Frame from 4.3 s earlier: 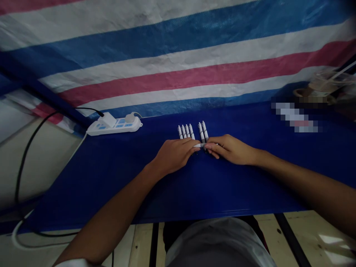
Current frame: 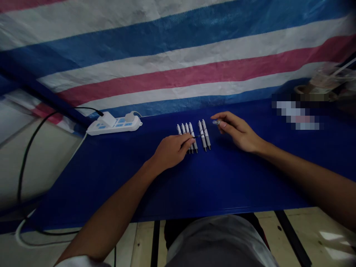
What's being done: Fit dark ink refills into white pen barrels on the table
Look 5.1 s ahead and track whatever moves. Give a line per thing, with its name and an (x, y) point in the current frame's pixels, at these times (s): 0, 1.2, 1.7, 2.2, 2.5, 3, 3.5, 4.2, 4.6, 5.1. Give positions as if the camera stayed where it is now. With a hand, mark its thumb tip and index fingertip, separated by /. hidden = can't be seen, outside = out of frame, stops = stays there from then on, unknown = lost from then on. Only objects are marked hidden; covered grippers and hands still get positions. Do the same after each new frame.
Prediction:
white pen with grey grip: (191, 139) (186, 135) (186, 136) (193, 140) (191, 140) (195, 143) (199, 142) (200, 144) stops
dark ink refill: (199, 136) (205, 129) (206, 131) (204, 138) (202, 138) (200, 142) hidden hidden hidden hidden
left hand: (193, 140)/(187, 149) (190, 135)/(189, 135) (191, 134)/(191, 134) (199, 142)/(201, 141) (195, 141)/(198, 140) (200, 145)/(199, 145) (201, 145)/(200, 146) (201, 146)/(201, 146) stops
right hand: (216, 124)/(210, 122) (213, 125)/(215, 131) (214, 127)/(218, 133) (210, 137)/(208, 140) (210, 140)/(207, 140) (209, 146)/(199, 141) (206, 144)/(202, 142) (208, 147)/(203, 144) (208, 149)/(198, 144) (205, 146)/(204, 148)

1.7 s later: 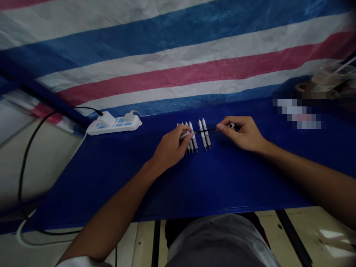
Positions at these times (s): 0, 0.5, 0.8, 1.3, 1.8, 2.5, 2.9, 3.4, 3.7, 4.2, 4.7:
white pen with grey grip: (186, 135) (193, 140) (191, 139) (195, 142) (200, 142) (200, 143) (199, 142) (199, 145) (199, 144) (201, 145) (200, 133)
dark ink refill: (206, 131) (204, 137) (202, 137) (200, 141) hidden hidden hidden hidden hidden hidden hidden
left hand: (191, 134)/(191, 134) (199, 142)/(202, 140) (196, 140)/(198, 140) (200, 144)/(199, 144) (202, 144)/(200, 145) (201, 145)/(201, 145) (199, 144)/(200, 144) (200, 146)/(202, 145) (200, 146)/(201, 144) (203, 148)/(202, 146) (195, 133)/(188, 123)
right hand: (215, 126)/(218, 132) (210, 137)/(208, 139) (211, 139)/(208, 139) (209, 145)/(199, 140) (207, 144)/(202, 141) (208, 146)/(203, 143) (208, 148)/(198, 144) (205, 145)/(204, 147) (206, 148)/(204, 146) (206, 144)/(212, 154) (206, 138)/(209, 144)

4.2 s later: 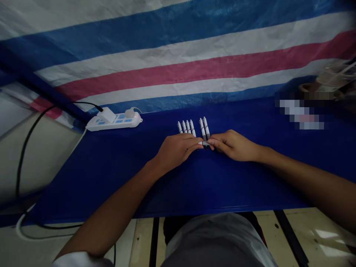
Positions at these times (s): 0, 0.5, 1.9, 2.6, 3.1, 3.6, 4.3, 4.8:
white pen with grey grip: (202, 143) (201, 131) (192, 135) (201, 133) stops
white pen with grey grip: (194, 133) (194, 133) (194, 133) (194, 133) (194, 133) (194, 133) (200, 128) (204, 132)
left hand: (203, 147)/(203, 144) (196, 131)/(189, 121) (189, 123)/(181, 110) (191, 137)/(193, 128) (194, 140)/(195, 130) (194, 141)/(196, 131) (194, 141)/(193, 129) (200, 139)/(202, 125)
right hand: (207, 142)/(213, 152) (208, 136)/(210, 143) (204, 160)/(193, 152) (203, 150)/(197, 143) (199, 153)/(193, 140) (195, 152)/(191, 141) (203, 134)/(195, 130) (222, 125)/(208, 130)

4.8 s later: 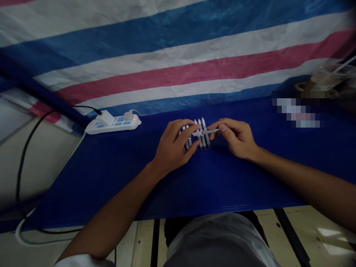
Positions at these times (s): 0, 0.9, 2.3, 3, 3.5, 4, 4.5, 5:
white pen with grey grip: (200, 133) (199, 143) (198, 141) (196, 140) (192, 139) (191, 138) (195, 140) (188, 134)
left hand: (198, 140)/(199, 126) (199, 146)/(198, 145) (196, 142)/(194, 145) (196, 142)/(195, 146) (192, 139)/(193, 141) (192, 139)/(193, 142) (195, 142)/(198, 142) (191, 136)/(193, 133)
right hand: (218, 126)/(206, 131) (208, 145)/(200, 143) (203, 142)/(197, 140) (205, 142)/(199, 140) (208, 139)/(207, 140) (211, 139)/(209, 138) (206, 141)/(208, 146) (210, 134)/(210, 141)

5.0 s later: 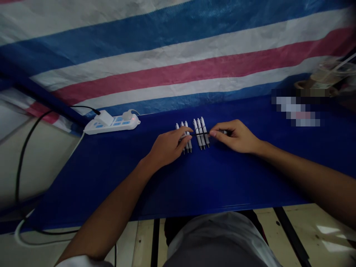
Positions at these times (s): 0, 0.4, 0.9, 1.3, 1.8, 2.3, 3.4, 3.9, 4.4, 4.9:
white pen with grey grip: (187, 133) (183, 129) (192, 138) (189, 135) (194, 139) (198, 140) (197, 141) (196, 141) (196, 142) (196, 138)
dark ink refill: (201, 133) (204, 126) (202, 138) (201, 134) hidden hidden hidden hidden hidden hidden
left hand: (190, 136)/(192, 132) (185, 130)/(186, 128) (197, 141)/(200, 138) (193, 137)/(195, 134) (196, 141)/(198, 138) (200, 144)/(203, 140) (198, 143)/(200, 141) (198, 144)/(199, 142) (197, 143)/(196, 143) (195, 139)/(192, 132)
right hand: (209, 133)/(210, 140) (214, 123)/(215, 133) (205, 138)/(207, 148) (208, 135)/(204, 138) (207, 141)/(200, 141) (204, 143)/(201, 138) (207, 140)/(201, 131) (206, 141)/(198, 134) (203, 145)/(198, 142) (207, 140)/(200, 137)

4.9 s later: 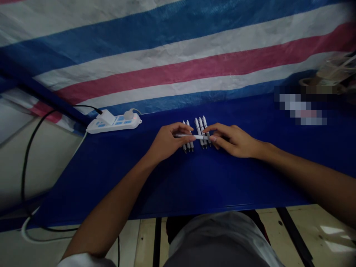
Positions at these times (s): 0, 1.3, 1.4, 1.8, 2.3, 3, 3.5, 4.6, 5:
white pen with grey grip: (197, 137) (191, 135) (192, 133) (195, 131) stops
white pen with grey grip: (190, 135) (190, 135) (190, 135) (190, 135) (190, 135) (190, 135) (189, 132) (207, 141) (200, 145)
left hand: (197, 138)/(194, 131) (184, 125)/(182, 115) (184, 125)/(181, 112) (185, 137)/(198, 132) (186, 140)/(197, 136) (194, 154)/(198, 131) (196, 145)/(195, 136) (199, 143)/(204, 140) (200, 148)/(198, 151)
right hand: (209, 140)/(202, 136) (203, 160)/(192, 149) (203, 155)/(193, 144) (201, 149)/(194, 141) (198, 152)/(195, 145) (198, 152)/(195, 145) (199, 148)/(195, 142) (210, 143)/(208, 141) (203, 151)/(208, 152)

